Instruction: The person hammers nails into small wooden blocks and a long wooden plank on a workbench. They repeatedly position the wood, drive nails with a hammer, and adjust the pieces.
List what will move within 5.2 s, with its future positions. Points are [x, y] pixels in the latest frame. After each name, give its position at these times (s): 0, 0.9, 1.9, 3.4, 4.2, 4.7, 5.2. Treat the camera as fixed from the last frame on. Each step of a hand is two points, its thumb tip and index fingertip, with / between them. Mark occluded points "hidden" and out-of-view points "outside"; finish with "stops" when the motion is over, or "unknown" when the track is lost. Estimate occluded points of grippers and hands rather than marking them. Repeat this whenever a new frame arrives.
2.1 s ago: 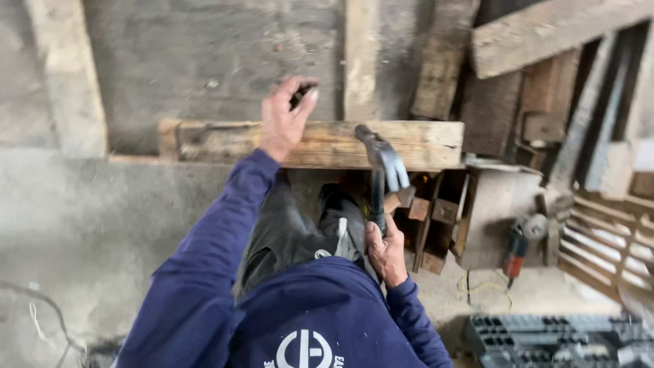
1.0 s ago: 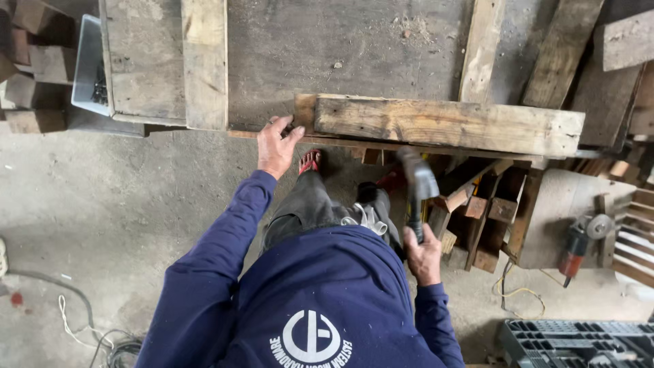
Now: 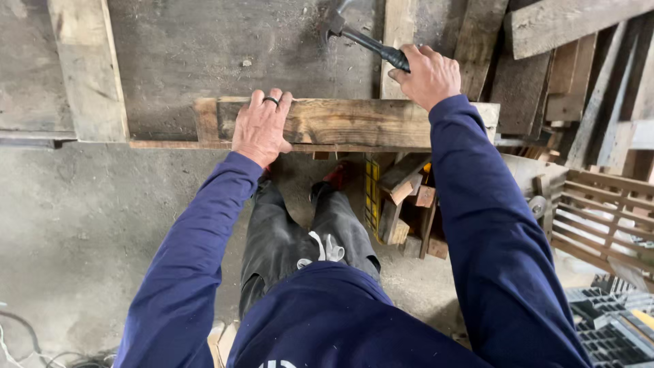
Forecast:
claw hammer with black handle: [368, 43] [395, 54] [395, 54] [395, 54] [370, 45] [431, 102] [408, 205]
long weathered wooden plank: [358, 123] [399, 133] [370, 135] [351, 142] [357, 129] stops
small square wooden block: [207, 121] [198, 110] [175, 98] stops
bunch of dark nails: hidden [298, 163] hidden hidden [348, 126] [359, 120] [382, 124]
left hand: [288, 150]/[286, 93] [188, 142]/[164, 86] [361, 158]/[363, 103] [361, 168]/[367, 97] [330, 106]/[343, 107] [373, 122]/[372, 124] [389, 132]/[388, 127]
right hand: [393, 75]/[405, 56] [314, 147]/[302, 156] [379, 155]/[390, 105] [370, 161]/[391, 113] [412, 80]/[421, 59] [423, 170]/[431, 157] [374, 236]/[378, 233]

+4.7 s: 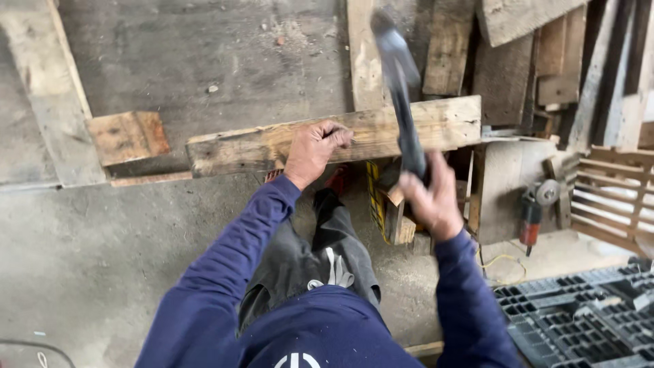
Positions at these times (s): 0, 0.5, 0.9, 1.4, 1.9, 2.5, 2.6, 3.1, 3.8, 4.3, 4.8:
claw hammer with black handle: [402, 107] [398, 212] [395, 204] [395, 200] [425, 219] [525, 325] [420, 210] [398, 203] [380, 185] [377, 190] [396, 195]
bunch of dark nails: [332, 133] [357, 134] [355, 145] [348, 136] [342, 127] [329, 114] [326, 112] [319, 110] [317, 133] [311, 132] [304, 132]
single steel nail: hidden [367, 133] [365, 143] [364, 144] [360, 145] [360, 145] [360, 145] [360, 145] hidden hidden hidden
left hand: [347, 134]/[347, 135] [365, 141]/[364, 136] [362, 148]/[367, 139] [362, 147]/[368, 139] [352, 131]/[355, 122] [334, 112]/[330, 110] [331, 113]/[328, 110] [325, 110]/[324, 111] [317, 135]/[321, 128] [291, 153]/[293, 148] [319, 137]/[315, 132]
right hand: [404, 179]/[412, 163] [367, 248]/[371, 244] [369, 242]/[371, 240] [375, 238]/[376, 237] [393, 257]/[391, 245] [418, 283]/[419, 251] [375, 230]/[375, 224] [373, 229]/[373, 224] [370, 218]/[371, 224] [365, 220]/[365, 226] [373, 236]/[370, 236]

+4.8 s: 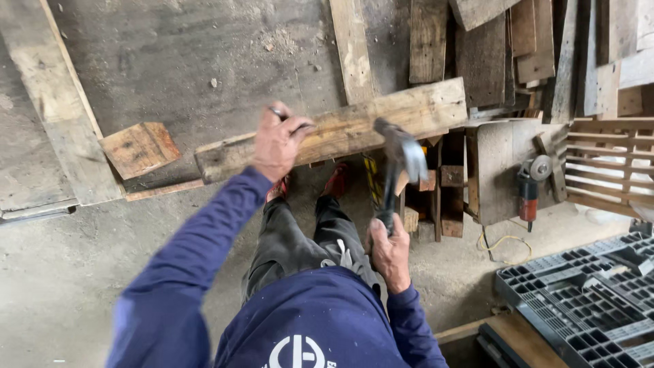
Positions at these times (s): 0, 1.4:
claw hammer with black handle: [393, 179] [396, 162]
left hand: [314, 131]/[310, 127] [311, 111]/[299, 109]
right hand: [376, 221]/[373, 223] [390, 206]/[388, 210]

